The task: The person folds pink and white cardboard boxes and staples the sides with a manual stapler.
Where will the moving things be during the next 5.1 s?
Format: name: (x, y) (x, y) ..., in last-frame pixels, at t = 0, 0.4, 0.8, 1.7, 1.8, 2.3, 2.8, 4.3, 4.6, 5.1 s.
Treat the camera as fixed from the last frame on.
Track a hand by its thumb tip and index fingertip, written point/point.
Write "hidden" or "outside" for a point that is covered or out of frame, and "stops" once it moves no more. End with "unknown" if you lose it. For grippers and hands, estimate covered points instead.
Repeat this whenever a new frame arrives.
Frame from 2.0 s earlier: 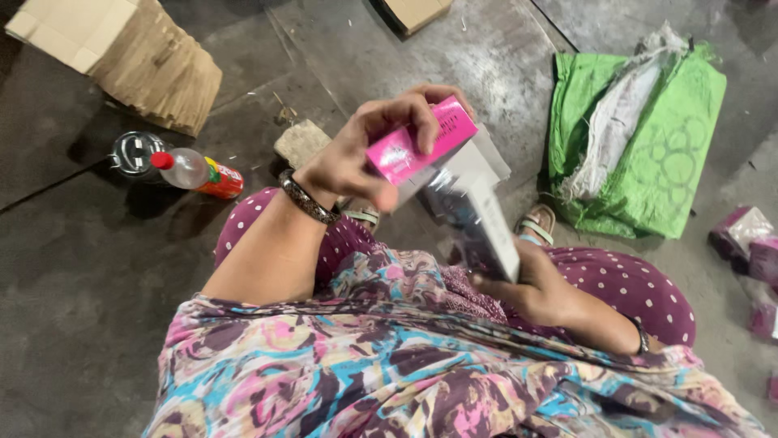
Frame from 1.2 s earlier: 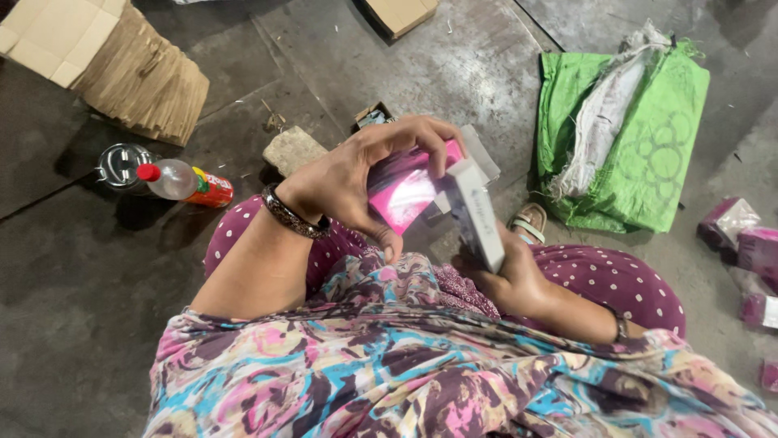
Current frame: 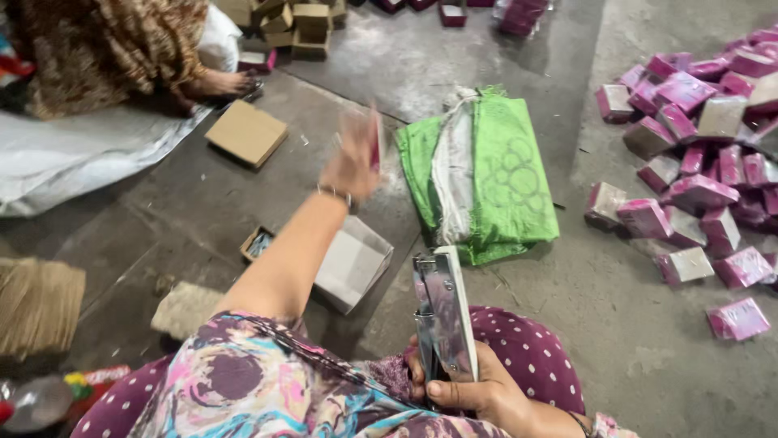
metal plier stapler: (444, 316) (468, 293) (459, 260) (453, 269) (455, 268) (453, 268) (441, 251) (398, 170) (382, 182) (395, 195)
pink and white cardboard box: (351, 262) (351, 262) (351, 262) (351, 262) (351, 262) (331, 236) (327, 232) (342, 259) (343, 276) (336, 314)
left hand: (383, 179)/(370, 108) (391, 197)/(387, 147) (359, 247)/(332, 216) (357, 254)/(357, 213) (359, 254)/(358, 214) (360, 254)/(356, 222) (332, 230)/(329, 225) (343, 300)/(255, 218) (266, 292)/(297, 248) (246, 237)/(291, 256)
right hand: (433, 389)/(412, 343) (443, 361)/(432, 313) (426, 330)/(419, 287) (412, 334)/(412, 294) (414, 335)/(414, 294) (416, 334)/(412, 293) (405, 320)/(403, 278) (369, 244)/(368, 219) (371, 262)/(362, 237) (352, 288)/(347, 233)

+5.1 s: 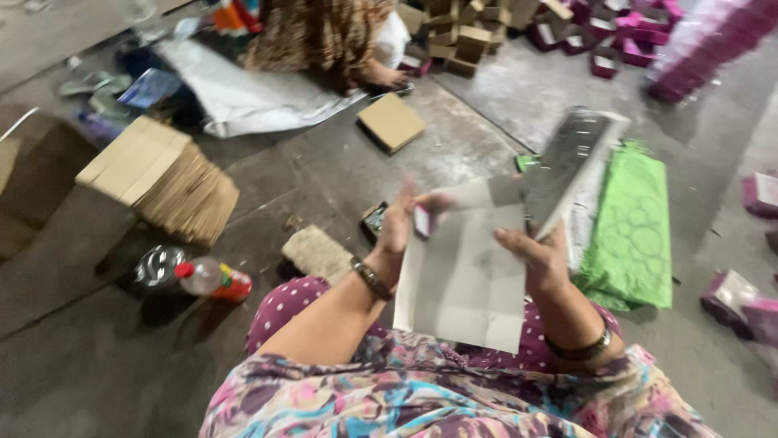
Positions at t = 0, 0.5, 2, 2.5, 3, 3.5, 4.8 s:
metal plier stapler: (569, 168) (530, 196) (508, 209) (464, 287) (465, 292) (465, 294) (457, 270)
pink and white cardboard box: (462, 265) (425, 269) (413, 213) (414, 208) (420, 222) (413, 225) (392, 239)
left hand: (411, 178)/(440, 205) (415, 191)/(450, 202) (391, 238)/(420, 187) (394, 273)/(419, 217) (394, 291)/(433, 206) (409, 305)/(421, 232) (383, 313)/(397, 245)
right hand: (499, 238)/(508, 192) (488, 249)/(481, 214) (497, 251)/(489, 221) (465, 335)/(452, 310) (467, 341)/(447, 311) (472, 345)/(455, 316) (461, 317)/(451, 285)

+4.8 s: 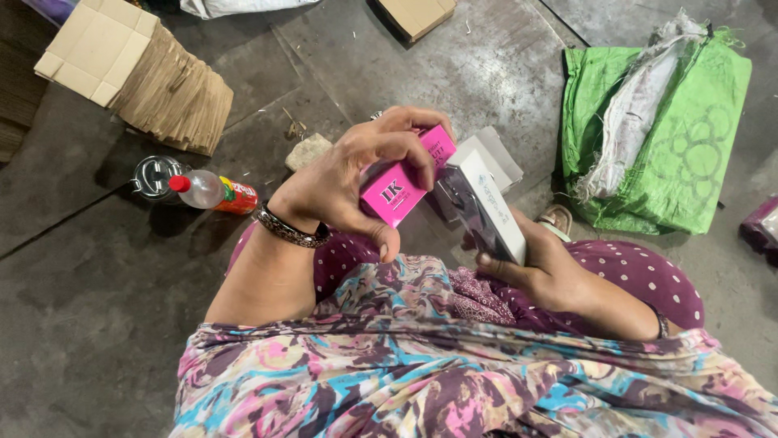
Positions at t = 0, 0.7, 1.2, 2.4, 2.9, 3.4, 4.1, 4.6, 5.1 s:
metal plier stapler: (483, 209) (542, 138) (656, 88) (593, 129) (525, 147) (562, 122) (509, 195) (470, 228) (464, 241)
pink and white cardboard box: (407, 176) (417, 116) (542, 128) (474, 197) (458, 202) (477, 207) (403, 144) (420, 154) (426, 169)
left hand: (393, 268)/(413, 185) (425, 197)/(386, 45) (506, 232)/(487, 121) (439, 125)/(471, 134) (431, 116)/(451, 112) (423, 151)/(514, 150) (360, 179)/(411, 126) (384, 209)/(427, 156) (409, 256)/(434, 181)
right hand: (482, 263)/(473, 226) (530, 168)/(502, 167) (555, 150)/(566, 116) (504, 189)/(531, 131) (502, 184)/(537, 136) (533, 160)/(568, 117) (496, 262)/(482, 230) (477, 287)/(464, 253) (466, 298)/(455, 258)

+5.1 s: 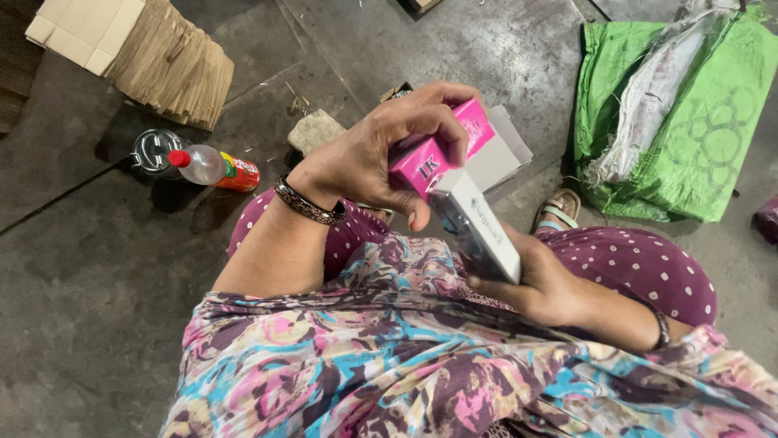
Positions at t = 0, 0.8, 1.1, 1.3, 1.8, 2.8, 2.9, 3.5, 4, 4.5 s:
metal plier stapler: (474, 227) (486, 186) (491, 182) (489, 184) (585, 155) (653, 212) (667, 216) (674, 166) (657, 178) (665, 177)
pink and white cardboard box: (440, 151) (414, 130) (421, 156) (429, 161) (441, 123) hidden hidden hidden hidden hidden
pink and white cardboard box: (498, 148) (498, 148) (498, 148) (498, 148) (498, 148) (498, 148) (498, 148) (498, 148) (498, 148) (471, 112)
left hand: (420, 241)/(447, 164) (379, 209)/(413, 141) (419, 232)/(424, 163) (422, 243)/(451, 150) (424, 196)/(445, 70) (676, 46)/outside (603, 92)/outside (490, 161)/(482, 112) (477, 155)/(507, 125) (484, 161)/(509, 130)
right hand: (474, 285)/(464, 245) (488, 252)/(475, 228) (488, 243)/(483, 200) (475, 236)/(477, 188) (551, 217)/(538, 174) (631, 277)/(596, 242) (637, 277)/(611, 228) (618, 217)/(606, 180) (604, 223)/(595, 194) (608, 229)/(597, 193)

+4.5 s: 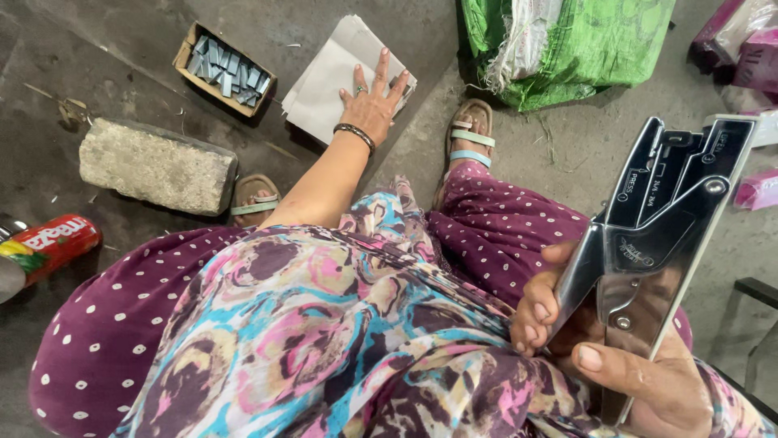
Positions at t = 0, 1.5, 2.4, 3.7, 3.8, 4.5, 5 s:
metal plier stapler: (650, 243) (727, 146) (613, 33) (685, 131) (767, 245) (611, 178) (529, 200)
pink and white cardboard box: (346, 83) hidden hidden outside outside hidden hidden
left hand: (387, 121)/(406, 73) (474, 361)/(487, 434) (242, 434)/(281, 208) (158, 237)/(286, 248) (235, 214)/(339, 203) (297, 311)/(328, 217) outside/(442, 264)
right hand: (586, 358)/(551, 252) (511, 283)/(523, 227) (517, 199)/(508, 166) (487, 296)/(470, 196) (489, 368)/(501, 229) (476, 271)/(493, 241) (477, 251)/(513, 243)

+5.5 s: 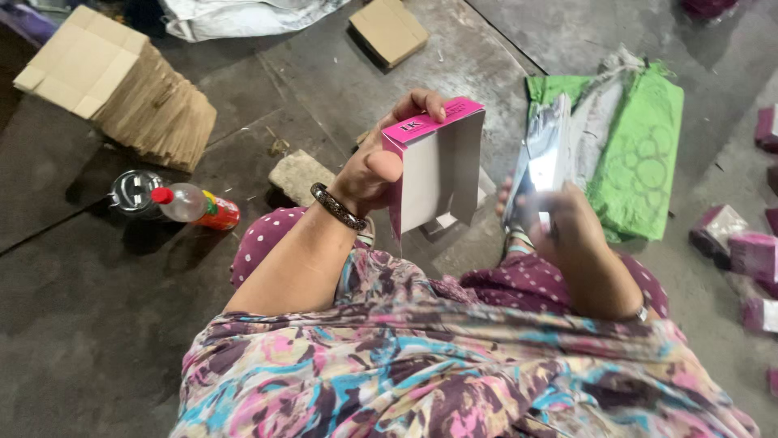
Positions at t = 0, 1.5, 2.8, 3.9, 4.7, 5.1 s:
metal plier stapler: (541, 164) (476, 250) (458, 208) (544, 120) (571, 141) (531, 150)
pink and white cardboard box: (435, 168) (442, 176) (412, 176) (473, 160) (459, 204) (446, 203)
left hand: (377, 167)/(438, 119) (443, 265)/(461, 185) (407, 244)/(437, 145) (475, 168)/(463, 101) (438, 133)/(467, 143) (427, 130)/(439, 118)
right hand: (523, 198)/(509, 176) (472, 293)/(461, 255) (457, 262)/(456, 248) (496, 185)/(505, 143) (495, 203)/(511, 140) (489, 186)/(510, 145)

